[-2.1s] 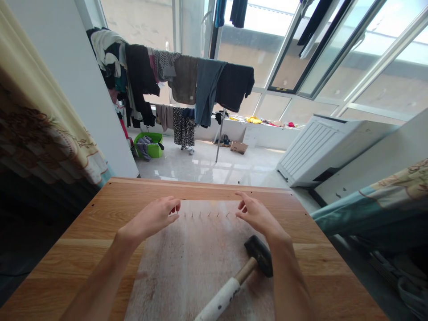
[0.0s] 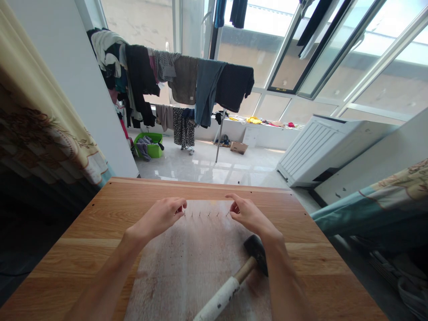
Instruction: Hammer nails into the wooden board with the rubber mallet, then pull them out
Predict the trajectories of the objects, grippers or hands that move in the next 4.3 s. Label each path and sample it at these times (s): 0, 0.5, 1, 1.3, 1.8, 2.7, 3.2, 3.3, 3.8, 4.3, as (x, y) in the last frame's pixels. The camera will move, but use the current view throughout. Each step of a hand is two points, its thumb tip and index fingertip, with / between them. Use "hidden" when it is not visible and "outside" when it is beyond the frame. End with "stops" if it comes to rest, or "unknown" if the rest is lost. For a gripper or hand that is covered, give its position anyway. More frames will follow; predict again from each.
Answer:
bunch of steel nails: (205, 215) (205, 215) (205, 215) (176, 199) (200, 224) hidden hidden hidden hidden (177, 209)
left hand: (182, 212)/(184, 214) (183, 211)/(184, 217) (191, 208)/(189, 210) (182, 192)/(180, 193) (205, 204)/(212, 207) (186, 193)/(177, 204) (197, 215)/(189, 218) (197, 216)/(191, 215) (197, 212)/(193, 216) (185, 197)/(179, 204)
right hand: (233, 213)/(223, 198) (231, 214)/(224, 211) (230, 213)/(227, 215) (226, 212)/(221, 212) (210, 219)/(204, 212) (219, 210)/(220, 212) (215, 210)/(215, 216) (213, 212)/(214, 217) (210, 212)/(209, 217) (206, 210)/(203, 216)

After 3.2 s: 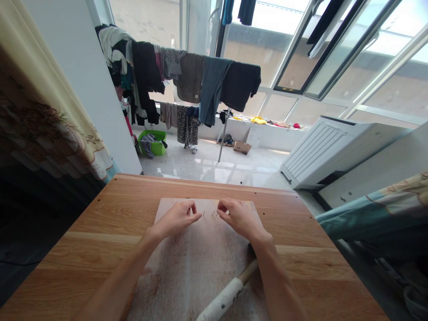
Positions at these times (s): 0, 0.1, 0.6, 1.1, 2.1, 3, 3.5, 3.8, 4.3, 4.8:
bunch of steel nails: hidden hidden hidden (181, 207) hidden (198, 218) (197, 216) (196, 215) stops
left hand: (201, 214)/(193, 217) (201, 215)/(195, 214) (202, 211)/(198, 215) (190, 195)/(184, 202) (206, 203)/(202, 209) (199, 198)/(210, 202) unknown
right hand: (219, 210)/(219, 215) (217, 211)/(219, 216) (215, 212)/(213, 217) (211, 210)/(207, 215) (214, 206)/(212, 211) (211, 203)/(208, 205) (203, 208)/(199, 208) (215, 198)/(212, 199) (213, 201)/(210, 203) (199, 215)/(192, 216)

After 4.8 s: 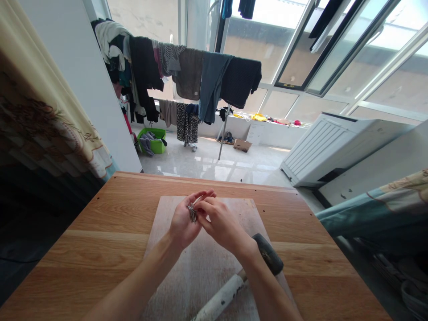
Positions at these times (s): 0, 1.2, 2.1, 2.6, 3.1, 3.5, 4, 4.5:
left hand: (199, 196)/(204, 192) (201, 200)/(208, 195) (197, 195)/(203, 196) (196, 194)/(209, 195) (193, 195)/(204, 196) (192, 198)/(204, 199) stops
right hand: (199, 213)/(192, 214) (196, 210)/(191, 207) (200, 225)/(192, 219) (198, 225)/(191, 212) (195, 220)/(195, 215) stops

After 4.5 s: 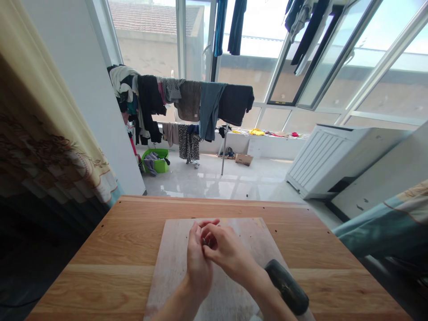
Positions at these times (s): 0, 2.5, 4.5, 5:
pale wooden board: (218, 278) (218, 278) hidden (216, 291)
bunch of steel nails: (206, 240) (181, 286) stops

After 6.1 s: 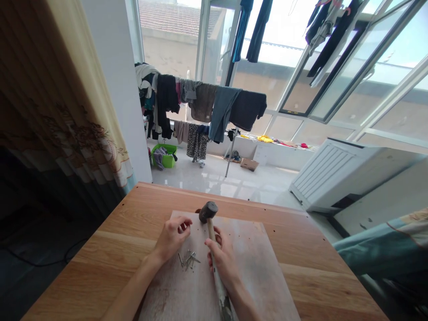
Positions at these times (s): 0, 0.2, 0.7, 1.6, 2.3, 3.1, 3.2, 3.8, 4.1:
right hand: (206, 236)/(210, 227) (205, 241)/(208, 231) (208, 240)/(206, 235) (204, 249)/(199, 237) stops

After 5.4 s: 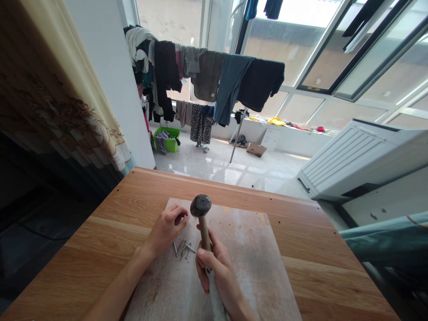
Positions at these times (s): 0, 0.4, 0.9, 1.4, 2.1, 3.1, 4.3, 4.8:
rubber mallet with white handle: (206, 245) (203, 246) (203, 246) (205, 246) (203, 246) (213, 243) (219, 244) (222, 242)
left hand: (187, 215)/(188, 219) (186, 216)/(186, 221) (185, 217)/(185, 221) (187, 215)/(187, 219) (185, 217)/(186, 221) (186, 218)/(184, 216) (187, 213)/(184, 215) (190, 204)/(192, 206)
right hand: (199, 246)/(195, 227) (194, 250)/(191, 228) (193, 249)/(191, 230) (197, 248)/(193, 228) (195, 249)/(191, 230) (207, 244)/(202, 225) (213, 240)/(207, 229) (217, 238)/(212, 228)

